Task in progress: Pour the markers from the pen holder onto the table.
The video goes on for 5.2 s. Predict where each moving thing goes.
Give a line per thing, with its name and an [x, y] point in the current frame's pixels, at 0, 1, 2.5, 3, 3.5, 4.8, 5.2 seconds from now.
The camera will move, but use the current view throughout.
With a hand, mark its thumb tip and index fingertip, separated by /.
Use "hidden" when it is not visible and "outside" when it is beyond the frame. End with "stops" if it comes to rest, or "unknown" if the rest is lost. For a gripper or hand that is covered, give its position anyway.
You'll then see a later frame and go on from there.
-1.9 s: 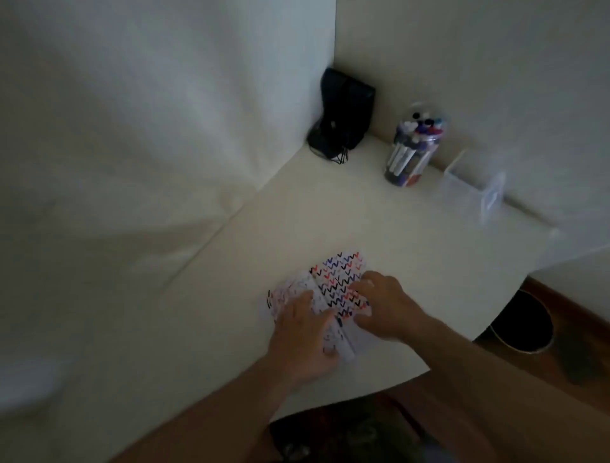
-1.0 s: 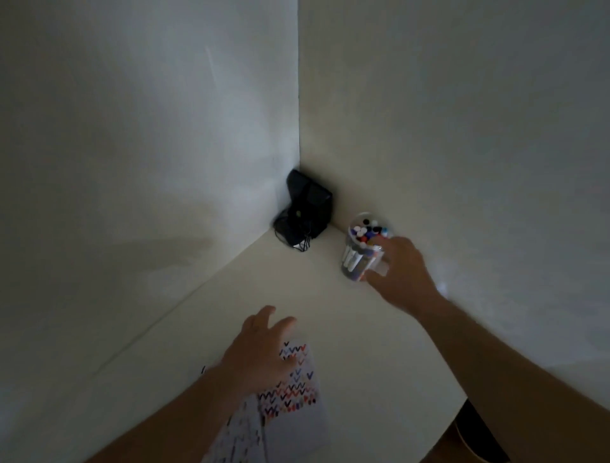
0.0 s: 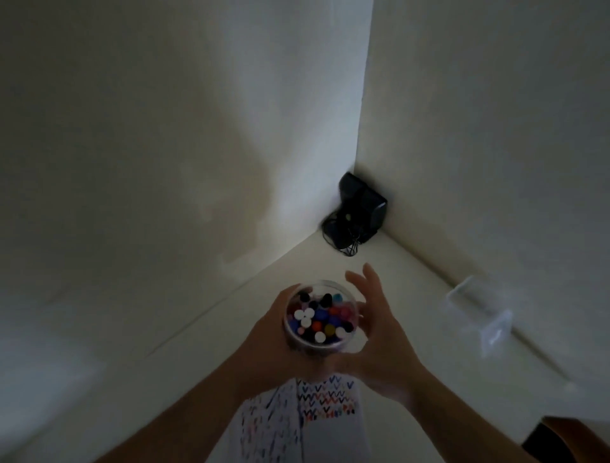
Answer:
clear cylindrical pen holder: [321, 320] [263, 335] [290, 327] [305, 311] [299, 310] [355, 311] [370, 310]
bunch of assorted markers: [320, 318] [255, 340] [261, 336] [250, 327] [251, 325] [257, 322] [255, 317]
left hand: [336, 364]/[314, 289] [230, 324]/[244, 324] [203, 330]/[211, 339] [194, 330]/[193, 324] [269, 331]/[260, 303] [321, 336]/[320, 312] [313, 321]/[310, 300]
right hand: [317, 375]/[356, 270] [282, 352]/[255, 306] [311, 351]/[294, 296] [332, 324]/[299, 280] [329, 323]/[298, 277] [376, 338]/[359, 274] [388, 340]/[374, 275]

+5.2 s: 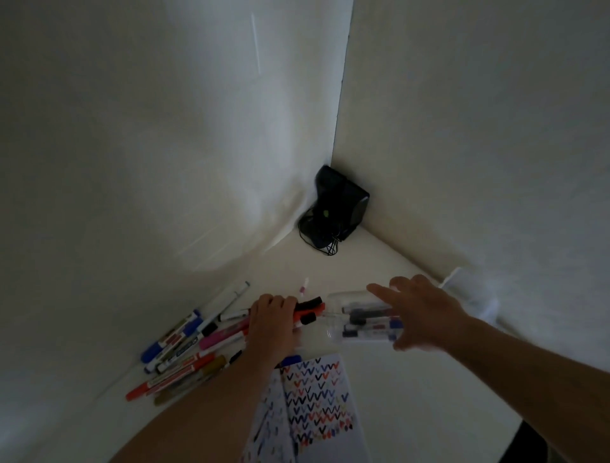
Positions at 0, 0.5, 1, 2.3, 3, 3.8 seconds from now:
clear cylindrical pen holder: [366, 316] [378, 311] [340, 300] [314, 306] [313, 310] [324, 301]
left hand: [299, 331]/[293, 307] [306, 339]/[296, 287] [272, 308]/[277, 290] [237, 316]/[240, 318] [209, 322]/[214, 316] [256, 320]/[263, 316]
right hand: [388, 347]/[366, 276] [405, 335]/[378, 268] [362, 327]/[341, 257] [346, 325]/[302, 262] [351, 320]/[306, 271] [355, 318]/[310, 262]

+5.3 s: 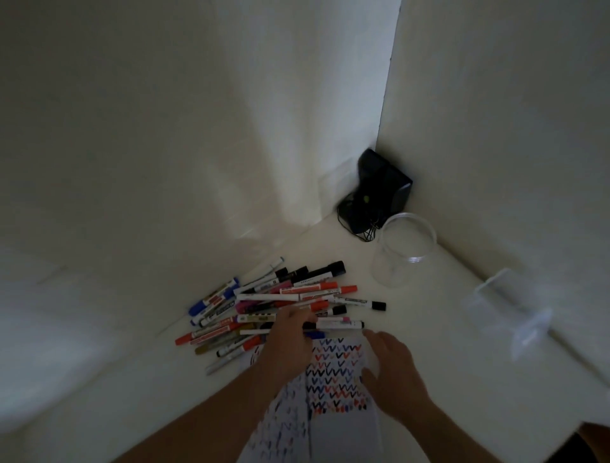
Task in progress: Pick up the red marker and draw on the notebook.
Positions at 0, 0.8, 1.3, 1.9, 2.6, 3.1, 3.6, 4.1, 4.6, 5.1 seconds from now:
red whiteboard marker: [234, 354] [234, 354] [234, 354] [234, 354] [241, 349] [289, 372] [317, 357] [321, 356] [374, 354] [387, 333]
red marker cap: [251, 343] [251, 343] [251, 343] [251, 343] [256, 340] [272, 351] [291, 362] [297, 365] [295, 393] [302, 364]
left hand: [306, 338]/[316, 323] [308, 406]/[303, 365] [304, 423]/[302, 378] [308, 427]/[320, 402] [242, 367]/[235, 347] [299, 363]/[297, 356] [307, 401]/[301, 375] [301, 387]/[298, 388] [292, 411]/[286, 428] [313, 408]/[315, 392]
right hand: [362, 364]/[368, 325] [343, 385]/[360, 345] [341, 410]/[354, 351] [354, 397]/[359, 366] [276, 371]/[277, 358] [294, 366]/[277, 350] [294, 363]/[298, 375] [300, 364]/[316, 382] [345, 353]/[358, 372] [372, 319]/[375, 343]

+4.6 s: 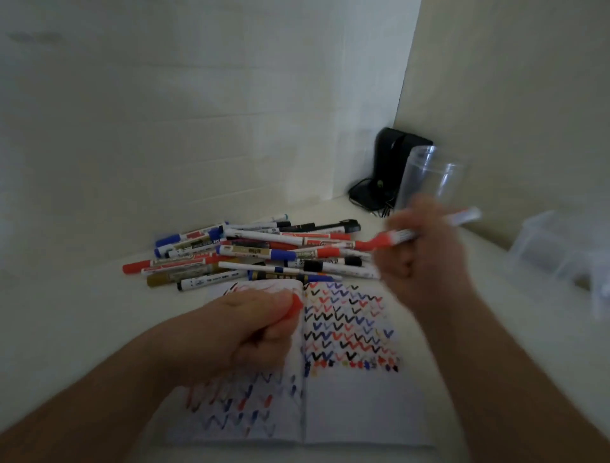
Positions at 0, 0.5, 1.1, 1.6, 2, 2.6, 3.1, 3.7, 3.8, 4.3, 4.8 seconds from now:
red whiteboard marker: [419, 229] [428, 233] [393, 326] [390, 331] [383, 333] [383, 336] [382, 336] [401, 286] [396, 289] [373, 307] [349, 293]
red marker cap: [293, 305] [299, 304] [311, 294] [315, 294] [314, 295] [313, 297] [313, 296] [315, 303] [316, 303] [318, 319] [320, 294]
left hand: [295, 287]/[276, 330] [315, 346]/[321, 320] [330, 353]/[325, 308] [339, 357]/[325, 307] [341, 357]/[324, 305] [341, 356]/[322, 308] [340, 357]/[323, 306] [340, 321]/[317, 321] [342, 326]/[318, 319] [346, 328]/[323, 330] [327, 288]/[331, 295]
right hand: [379, 223]/[400, 238] [409, 209]/[416, 229] [350, 350]/[365, 348] [343, 343]/[363, 353] [340, 344]/[356, 351] [338, 348]/[356, 353] [337, 345]/[358, 352] [375, 282]/[388, 285] [368, 285]/[380, 289] [338, 315]/[343, 311] [365, 273]/[340, 294]

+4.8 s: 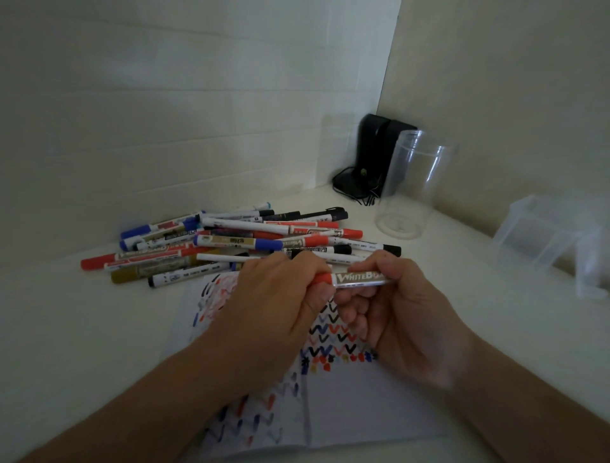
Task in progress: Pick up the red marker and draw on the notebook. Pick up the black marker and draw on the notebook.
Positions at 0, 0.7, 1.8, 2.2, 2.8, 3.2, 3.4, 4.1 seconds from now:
red whiteboard marker: [348, 279] [348, 273] [579, 223] [556, 246] stops
red marker cap: [320, 280] [315, 272] [596, 191] [588, 203] [576, 220] stops
black marker with white barrel: [338, 258] [338, 258] [338, 258] [338, 258] [334, 247] [323, 257] [347, 267] [402, 248]
black marker cap: [301, 255] [301, 255] [301, 255] [301, 255] [306, 241] [300, 253] [296, 260] [281, 291]
left hand: [326, 274]/[328, 282] [330, 278]/[334, 260] [321, 327]/[337, 275] [325, 315]/[337, 278] [310, 291]/[320, 259] [299, 260]/[303, 254] [320, 278]/[332, 261] [332, 339]/[315, 272]
right hand: [365, 257]/[339, 280] [374, 277]/[374, 272] [582, 206]/[588, 183] [580, 194]/[577, 176] [347, 248]/[348, 246] [340, 242]/[347, 248] [314, 249]/[323, 263] [372, 243]/[372, 240]

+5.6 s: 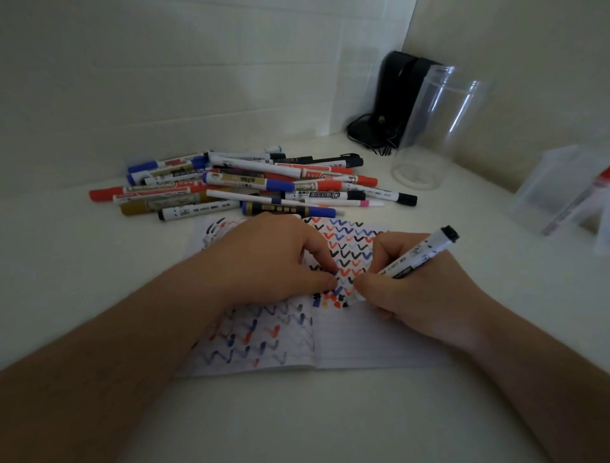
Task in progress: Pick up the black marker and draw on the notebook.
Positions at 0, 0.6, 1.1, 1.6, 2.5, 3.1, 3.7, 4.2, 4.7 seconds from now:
black marker with white barrel: [405, 264] [408, 262] [429, 218] [409, 222] [393, 216] [442, 67] [448, 124] [440, 131] [440, 131]
black marker cap: hidden hidden [313, 217] [329, 226] [338, 208] outside [451, 68] [434, 107] [434, 107]
black marker with white barrel: [383, 195] [383, 195] [383, 195] [383, 195] [383, 195] [383, 195] [383, 195] [379, 190] [425, 160]
left hand: [345, 279]/[338, 270] [346, 279]/[339, 270] [316, 228]/[329, 214] [326, 235]/[339, 230] [335, 205]/[346, 214] [346, 232]/[332, 191] [345, 236]/[354, 209] [335, 238]/[350, 216] [335, 237]/[347, 221]
right hand: [355, 278]/[384, 283] [358, 274]/[385, 282] [416, 215]/[406, 212] [409, 219]/[390, 218] [389, 211]/[385, 222] [442, 25]/outside [459, 60]/[456, 97] [394, 188]/[382, 172] [447, 174]/[431, 161]

